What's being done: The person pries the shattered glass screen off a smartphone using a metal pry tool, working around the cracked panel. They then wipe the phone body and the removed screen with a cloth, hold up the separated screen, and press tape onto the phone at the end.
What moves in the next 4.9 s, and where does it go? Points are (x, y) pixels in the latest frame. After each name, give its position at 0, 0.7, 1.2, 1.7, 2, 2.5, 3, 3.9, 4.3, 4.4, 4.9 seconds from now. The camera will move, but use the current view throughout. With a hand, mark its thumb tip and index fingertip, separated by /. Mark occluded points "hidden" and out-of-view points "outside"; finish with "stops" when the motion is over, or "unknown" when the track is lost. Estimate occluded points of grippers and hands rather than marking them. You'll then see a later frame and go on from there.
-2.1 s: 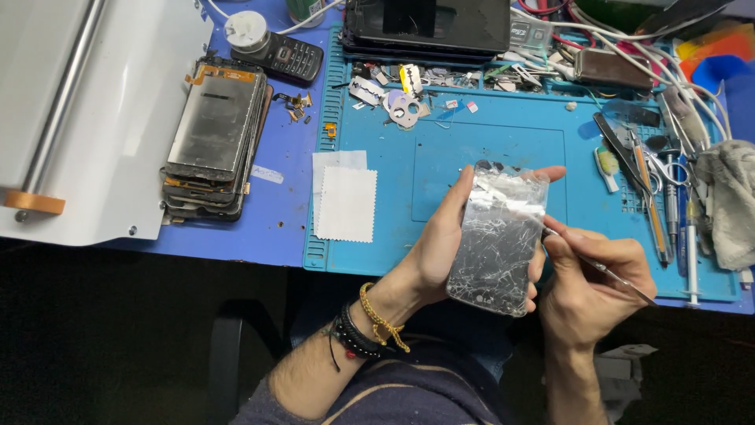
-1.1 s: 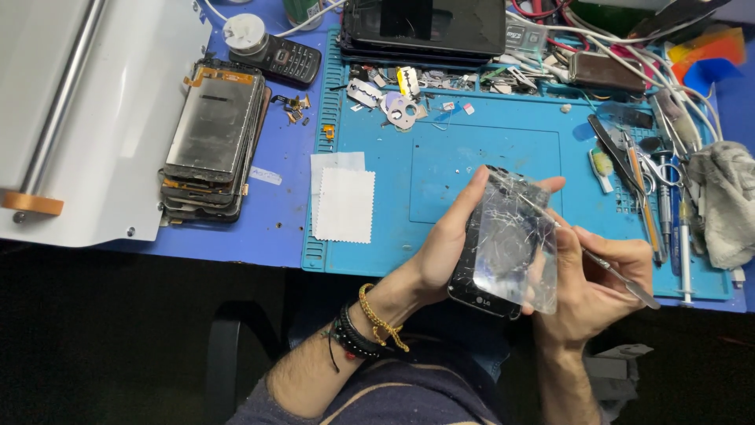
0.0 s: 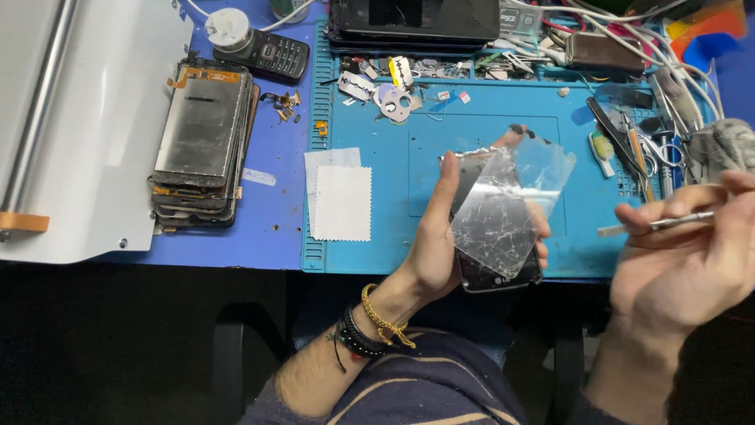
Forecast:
black LG phone display: (490, 221) (481, 219) (475, 202) (501, 197) (491, 209) (473, 199) (475, 182) (391, 197) (375, 197) (376, 198) (348, 207)
cracked clear glass sheet: (512, 203) (538, 201) (672, 338) outside outside hidden hidden hidden hidden hidden hidden
metal pry tool: (667, 223) (641, 176) (721, 367) outside outside (745, 419) (699, 278) (632, 210) stops
grey cleaning rag: (722, 151) (722, 151) (722, 151) (722, 151) (722, 151) (722, 151) (722, 151) outside outside outside (570, 398)
left hand: (443, 156)/(527, 179) (418, 162)/(498, 128) (399, 155)/(479, 108) (490, 235)/(471, 154) (493, 229)/(490, 186) (472, 196)/(476, 184) (473, 156)/(436, 93) (417, 178)/(379, 122) (403, 180)/(371, 123) (400, 184)/(367, 124) (358, 190)/(330, 141)
right hand: (743, 204)/(714, 185) (597, 203)/(589, 209) (707, 342)/(708, 341) outside outside outside (682, 305)/(669, 263) (705, 172)/outside outside (699, 220)/(740, 163) (556, 315)/(528, 304)

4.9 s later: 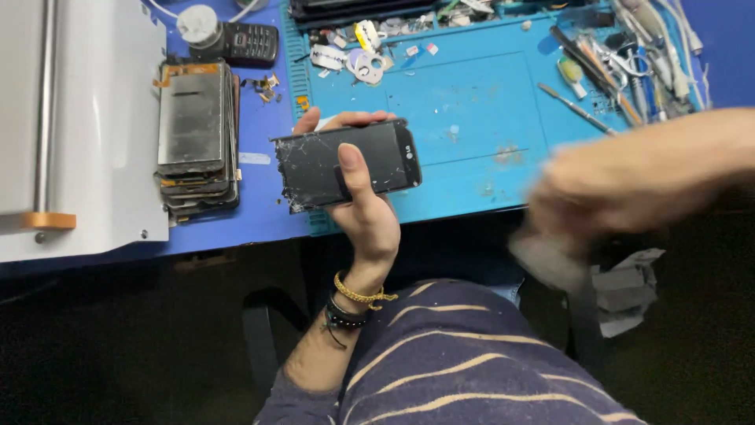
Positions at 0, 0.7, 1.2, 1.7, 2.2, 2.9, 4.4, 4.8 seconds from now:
black LG phone display: (346, 164) (345, 169) (352, 170) (355, 163) (352, 161) (337, 164) (357, 161) (389, 156)
grey cleaning rag: (549, 254) (459, 129) (425, 96) (436, 103) (429, 96) (670, 336) (562, 127) (614, 240)
left hand: (350, 143)/(318, 109) (333, 154)/(315, 119) (342, 153)/(318, 117) (341, 147)/(320, 111) (337, 145)/(318, 110) (328, 141)/(311, 106) (389, 141)/(347, 112) (397, 159)/(382, 102)
right hand: (556, 229)/(530, 226) (502, 145)/(453, 128) (454, 105)/(418, 85) (456, 118)/(419, 92) (440, 117)/(411, 92) (674, 289)/(616, 297) (592, 159)/(557, 145) (660, 263)/(598, 243)

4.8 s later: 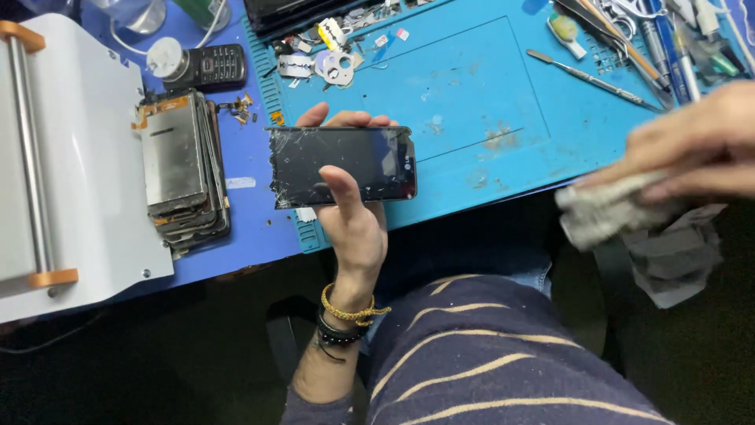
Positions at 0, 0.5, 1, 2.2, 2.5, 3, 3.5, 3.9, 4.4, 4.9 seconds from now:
black LG phone display: (342, 165) (404, 143) (409, 144) (416, 130) (426, 136) (413, 142) stops
grey cleaning rag: (613, 207) (578, 87) (552, 88) (569, 77) (569, 77) (546, 75) (494, 138) (442, 270) (314, 318) (316, 340)
left hand: (334, 173)/(323, 112) (409, 128)/(352, 90) (326, 115)/(325, 79) (348, 149)/(311, 93) (379, 168)/(300, 103) (380, 168)/(316, 113) (474, 209)/(439, 114) (421, 284)/(426, 261) (331, 348)/(317, 313) (331, 353)/(313, 341)
right hand: (664, 226)/(595, 214) (598, 95)/(578, 60) (556, 114)/(556, 60) (470, 134)/(468, 124) (480, 157)/(465, 139) (522, 127)/(527, 67) (560, 147)/(581, 113) (485, 281)/(482, 244) (373, 285)/(334, 228) outside

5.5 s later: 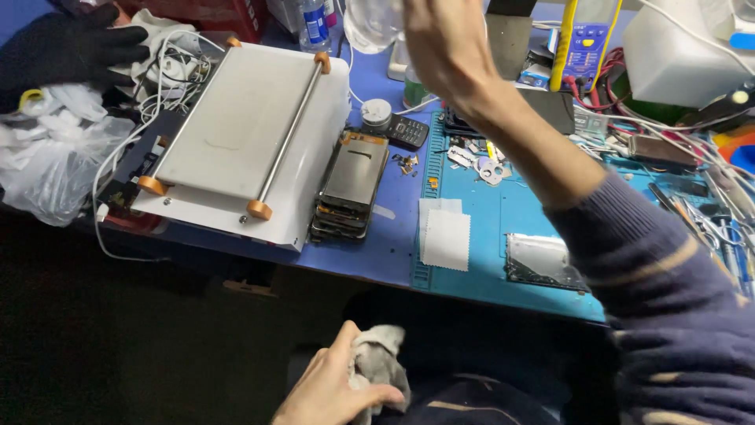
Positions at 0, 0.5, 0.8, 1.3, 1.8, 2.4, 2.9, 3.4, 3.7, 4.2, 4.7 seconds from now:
grey cleaning rag: (380, 368) (387, 378) (343, 368) (328, 371) (337, 379) (366, 366) (385, 346) (560, 387) (632, 366) (645, 308) (654, 327)
clear spray bottle: (372, 21) (585, 388) (516, 393) (473, 383) (499, 288) (413, 154) (364, 78) (364, 78) (364, 78) hidden hidden
left hand: (397, 388)/(365, 351) (361, 350)/(387, 325) (325, 351)/(347, 295) (314, 360)/(333, 296) (319, 370)/(336, 303) (357, 362)/(368, 306) (369, 335)/(389, 309) (570, 358)/(556, 320) (641, 328)/(623, 282) (643, 286)/(639, 255) (615, 347)/(623, 311)
right hand: (427, 2)/(426, 16) (578, 377)/(589, 322) (500, 394)/(434, 336) (434, 406)/(409, 393) (458, 293)/(425, 249) unknown

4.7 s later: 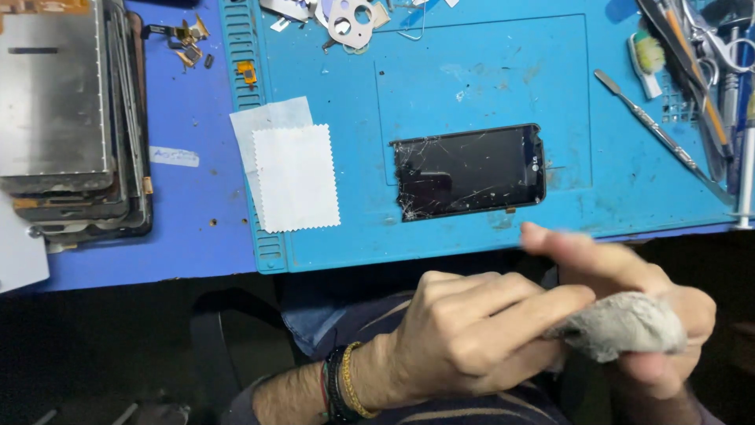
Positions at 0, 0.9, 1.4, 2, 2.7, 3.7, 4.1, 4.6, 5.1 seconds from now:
grey cleaning rag: (619, 325) (670, 208) (643, 214) (541, 216) (546, 204) (544, 204) (530, 189) (553, 217) (548, 186)
left hand: (556, 339)/(576, 298) (497, 229)/(493, 144) (495, 224)/(497, 126) (486, 216)/(495, 118) (488, 221)/(492, 110) (488, 223)/(487, 106) stops
right hand: (646, 359)/(585, 304) (641, 227)/(641, 205) (593, 243)/(625, 211) (568, 251)/(548, 233) (577, 251)/(551, 221) (588, 255)/(548, 216) (567, 231)/(557, 214) (591, 266)/(558, 232) (583, 230)/(559, 201)

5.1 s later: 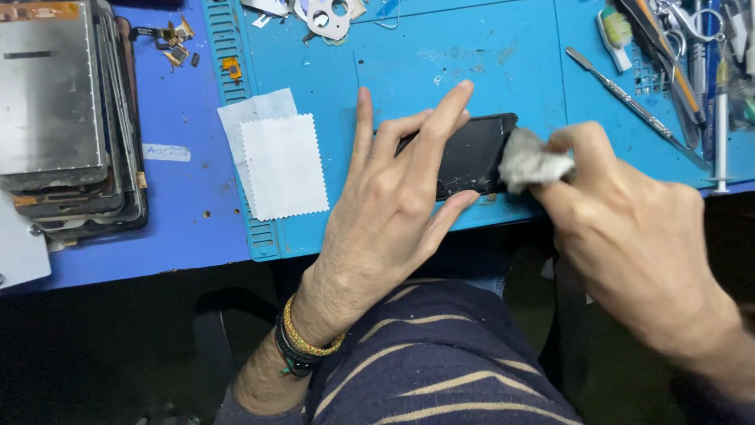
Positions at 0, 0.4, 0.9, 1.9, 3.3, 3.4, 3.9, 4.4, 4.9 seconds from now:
black LG phone display: (453, 157) (454, 155) (453, 153) (456, 169) stops
grey cleaning rag: (531, 162) (507, 181) (544, 199) (509, 196) (526, 189) (489, 210) (512, 192) (545, 187) (556, 195)
left hand: (473, 203)/(461, 82) (475, 204)/(460, 81) (476, 201)/(460, 76) (478, 210)/(469, 76) (456, 256)/(418, 123) (454, 253)/(417, 124) (456, 254)/(417, 122) (457, 254)/(413, 122) (462, 256)/(418, 122)
right hand: (566, 203)/(542, 176) (552, 208)/(517, 189) (574, 239)/(555, 219) (557, 230)/(523, 207) (578, 228)/(532, 198) (540, 230)/(510, 220) (561, 227)/(517, 202) (601, 225)/(543, 191) (600, 235)/(551, 201)

